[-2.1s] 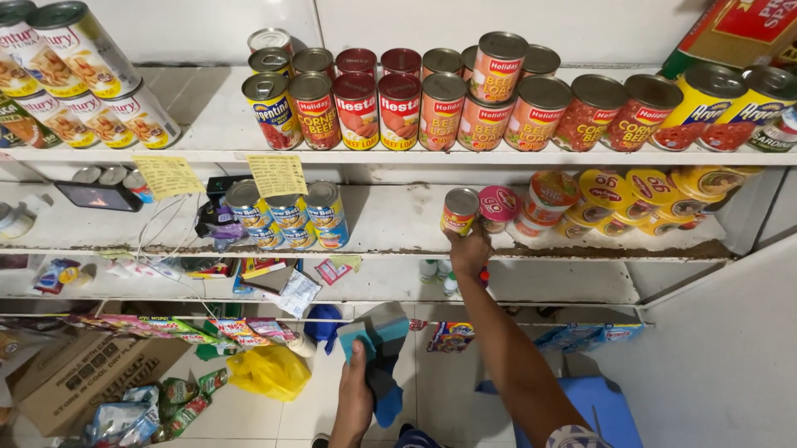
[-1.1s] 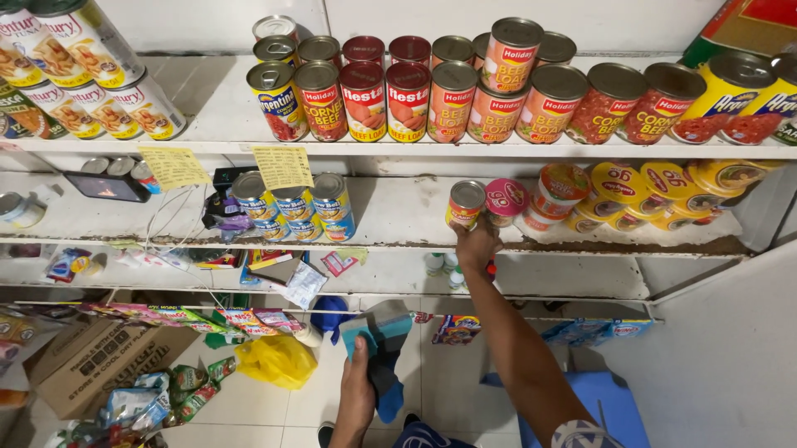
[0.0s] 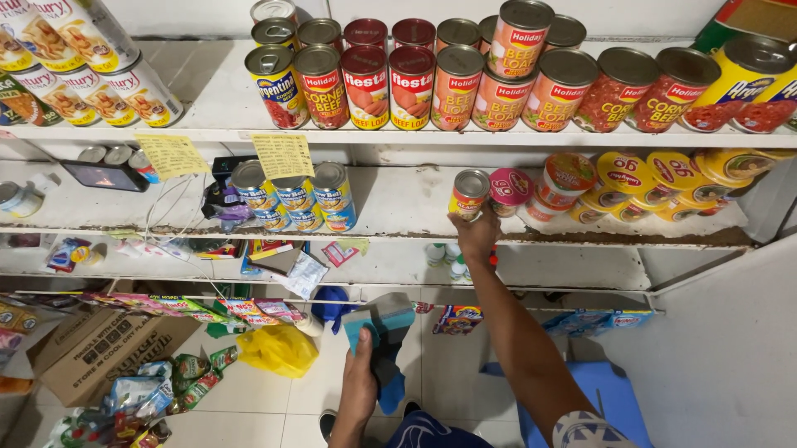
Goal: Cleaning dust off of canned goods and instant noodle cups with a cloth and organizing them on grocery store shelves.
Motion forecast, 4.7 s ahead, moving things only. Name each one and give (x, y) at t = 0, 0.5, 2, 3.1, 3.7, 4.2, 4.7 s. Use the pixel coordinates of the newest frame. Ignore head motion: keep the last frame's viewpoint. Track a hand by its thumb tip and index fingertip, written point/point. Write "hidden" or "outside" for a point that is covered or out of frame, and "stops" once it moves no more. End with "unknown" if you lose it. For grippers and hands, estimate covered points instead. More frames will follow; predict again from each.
blue and grey cleaning cloth: (384, 342) (387, 346) outside outside outside outside outside
left hand: (362, 332)/(375, 333) (367, 332)/(372, 338) outside outside outside outside outside
right hand: (450, 217)/(477, 200) (458, 220)/(479, 208) outside unknown

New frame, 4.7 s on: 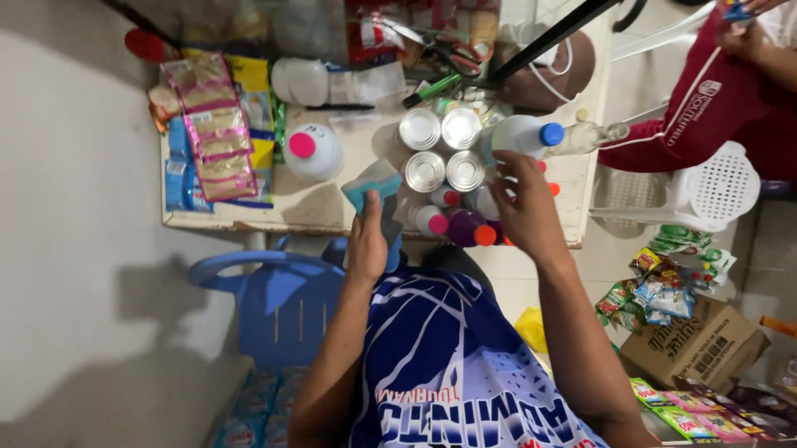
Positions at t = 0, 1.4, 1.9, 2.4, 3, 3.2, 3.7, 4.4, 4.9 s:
blue and grey cleaning cloth: (379, 202) (425, 189) (441, 184) (436, 196) (422, 188) (420, 183) (446, 230) (548, 359) (655, 416)
yellow and red milk can: (461, 128) (486, 139) (462, 157) (466, 163) (466, 159) (476, 166) (531, 270) (629, 389) outside
left hand: (371, 192)/(377, 187) (435, 161)/(429, 170) (447, 161)/(437, 169) (439, 174)/(435, 180) (426, 179)/(428, 183) (417, 182)/(430, 186) (447, 266)/(470, 241) (556, 411)/(541, 420) outside
right hand: (487, 184)/(495, 152) (483, 159)/(497, 125) (459, 165)/(484, 141) (459, 171)/(492, 148) (456, 179)/(488, 146) (462, 188)/(500, 146) (490, 311)/(596, 230) (584, 409)/(660, 379) outside

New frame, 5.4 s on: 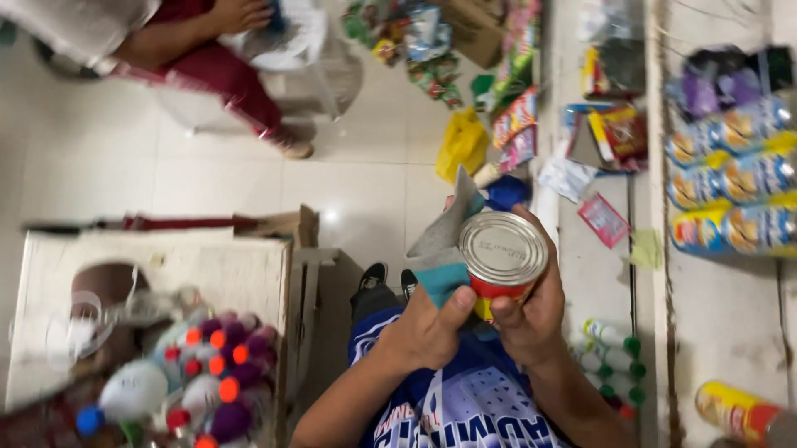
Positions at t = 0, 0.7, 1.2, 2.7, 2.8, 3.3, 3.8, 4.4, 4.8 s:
blue and grey cleaning cloth: (442, 249) (447, 206) (440, 211) (442, 225) (460, 246) (453, 256) (450, 257) (477, 263) (533, 280)
yellow and red milk can: (502, 261) (488, 241) (474, 259) (494, 242) (510, 249) (503, 264) (495, 267) (518, 279) (533, 308)
left hand: (470, 289)/(500, 267) (447, 241)/(474, 268) (435, 235)/(483, 240) (434, 257)/(493, 235) (426, 278)/(482, 206) (421, 263)/(484, 202) (448, 252)/(483, 195) (476, 249)/(513, 208) (544, 230)/(604, 245)
right hand: (496, 299)/(521, 213) (467, 272)/(532, 212) (452, 288)/(520, 234) (477, 272)/(544, 233) (502, 276)/(565, 237) (494, 288)/(546, 245) (476, 297)/(534, 245) (513, 320)/(559, 266) (497, 353)/(574, 291)

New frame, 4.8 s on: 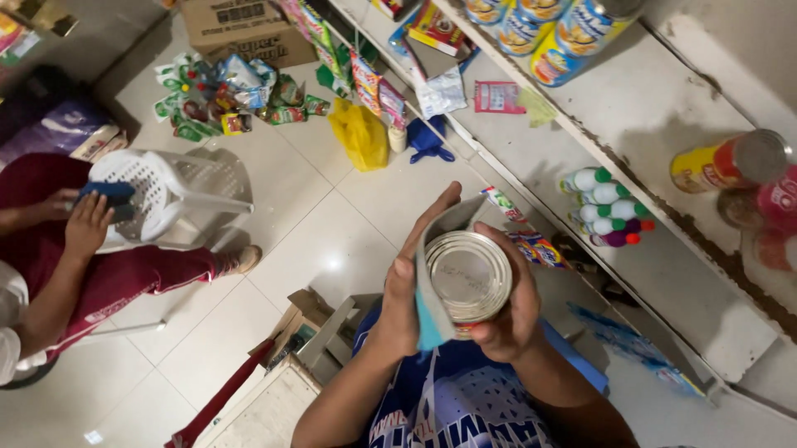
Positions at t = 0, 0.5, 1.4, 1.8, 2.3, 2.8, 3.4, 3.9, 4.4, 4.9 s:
blue and grey cleaning cloth: (431, 286) (527, 265) (523, 189) (575, 205) (602, 229) (617, 221) (603, 243) (531, 212) (523, 207) (525, 205)
yellow and red milk can: (467, 279) (552, 242) (562, 198) (599, 211) (634, 208) (655, 201) (643, 234) (597, 216) (589, 218) (572, 222)
left hand: (394, 263)/(462, 196) (529, 229)/(557, 164) (549, 165)/(566, 130) (590, 142)/(628, 135) (635, 203)/(618, 145) (650, 192)/(622, 138) (624, 198)/(640, 178) (556, 216)/(574, 188) (569, 153)/(573, 149) (557, 190)/(541, 147)
right hand: (468, 344)/(485, 230) (558, 291)/(574, 201) (544, 230)/(594, 178) (593, 250)/(626, 187) (609, 235)/(662, 187) (655, 228)/(675, 192) (619, 261)/(687, 218) (546, 255)/(632, 187) (544, 252)/(630, 196) (521, 254)/(609, 193)

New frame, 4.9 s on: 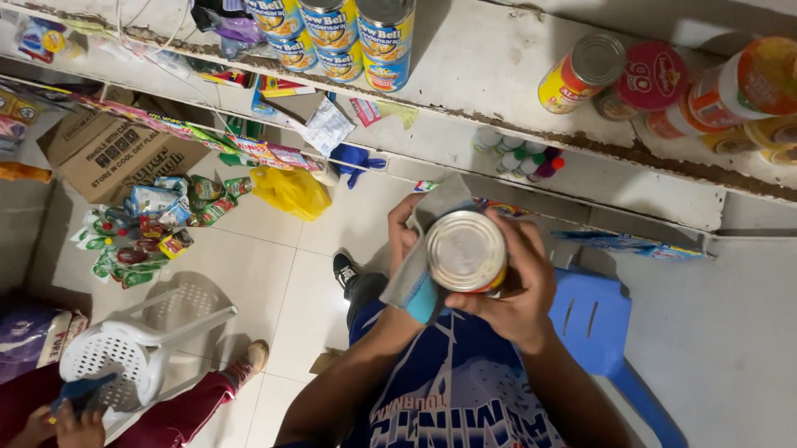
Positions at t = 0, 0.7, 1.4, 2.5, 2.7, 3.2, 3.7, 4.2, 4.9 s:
blue and grey cleaning cloth: (416, 268) (434, 280) (458, 298) (460, 288) (472, 291) (462, 307) (454, 313) (444, 319) (437, 325)
yellow and red milk can: (467, 254) (472, 257) (486, 259) (488, 243) (495, 244) (457, 254) (449, 263) (447, 248) (464, 241)
left hand: (425, 259)/(414, 195) (422, 223)/(463, 221) (454, 301)/(446, 202) (465, 286)/(450, 191) (485, 294)/(461, 193) (486, 314)/(455, 198) (477, 319)/(441, 210) (468, 308)/(447, 194) (505, 311)/(445, 178)
right hand: (437, 302)/(486, 213) (447, 308)/(490, 216) (472, 316)/(509, 215) (467, 300)/(514, 204) (498, 303)/(511, 208) (496, 311)/(487, 211) (475, 305)/(468, 221) (449, 316)/(456, 257) (459, 295)/(491, 221)

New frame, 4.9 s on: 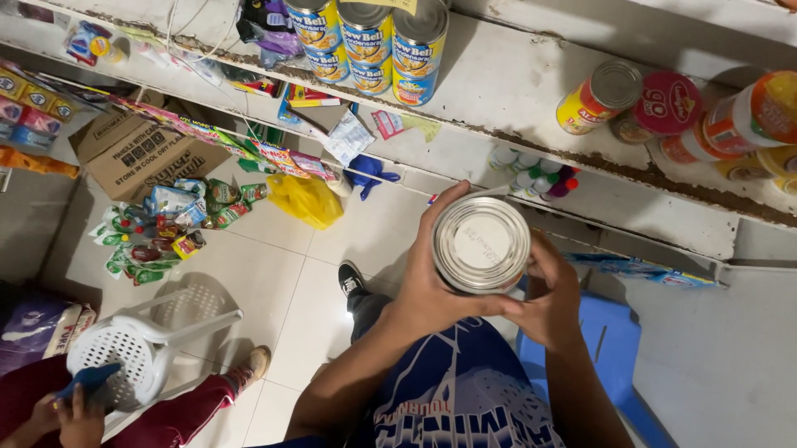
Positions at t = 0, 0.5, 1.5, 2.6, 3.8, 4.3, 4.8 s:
blue and grey cleaning cloth: (455, 324) (449, 328) (471, 307) hidden (447, 289) (445, 280) (438, 283)
yellow and red milk can: (481, 245) (482, 254) (460, 243) (462, 236) (478, 253) (467, 233) (476, 256)
left hand: (522, 313)/(464, 182) (511, 321)/(481, 192) (490, 303)/(438, 178) (474, 305)/(450, 181) (488, 332)/(466, 181) (497, 308)/(444, 170) (495, 340)/(469, 191)
right hand: (473, 300)/(506, 227) (506, 311)/(494, 256) (459, 307)/(501, 231) (469, 295)/(489, 230) (501, 319)/(495, 241) (468, 307)/(502, 222) (485, 319)/(490, 247)

